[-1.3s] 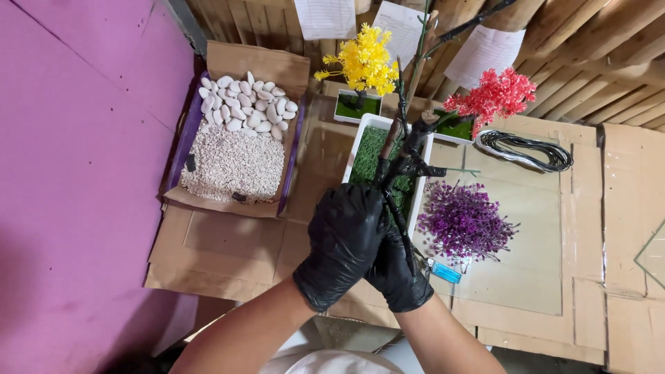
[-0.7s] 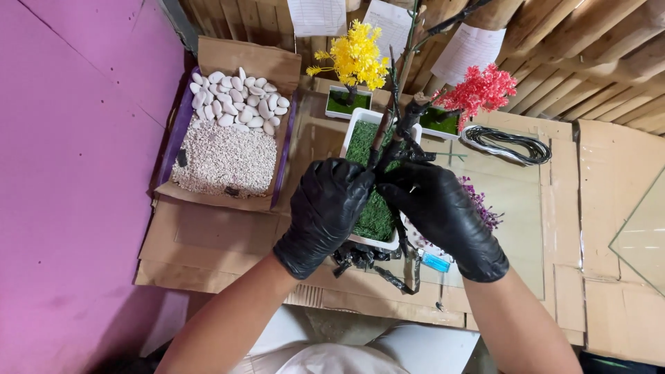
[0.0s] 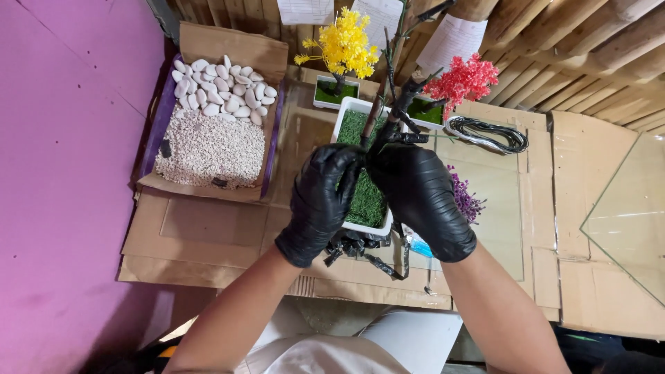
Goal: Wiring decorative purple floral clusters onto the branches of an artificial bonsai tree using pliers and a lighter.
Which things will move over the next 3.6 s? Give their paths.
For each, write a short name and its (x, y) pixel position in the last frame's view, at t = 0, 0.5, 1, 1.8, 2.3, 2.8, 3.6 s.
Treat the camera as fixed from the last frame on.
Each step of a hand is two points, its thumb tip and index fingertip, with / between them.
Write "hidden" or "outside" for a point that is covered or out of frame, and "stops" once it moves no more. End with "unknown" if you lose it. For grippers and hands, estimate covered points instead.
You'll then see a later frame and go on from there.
blue lighter: (420, 247) (420, 247) (422, 242) (461, 229) (427, 172) (415, 166) hidden
left hand: (360, 161)/(363, 150) (375, 169)/(368, 144) (374, 170)/(371, 144) (370, 171)/(368, 147) (375, 166)/(372, 142) stops
right hand: (360, 169)/(365, 165) (378, 162)/(379, 163) (428, 235)/(428, 224) (458, 241)/(457, 220) (412, 178)/(418, 171) (405, 175)/(412, 155) (406, 183)/(410, 150)

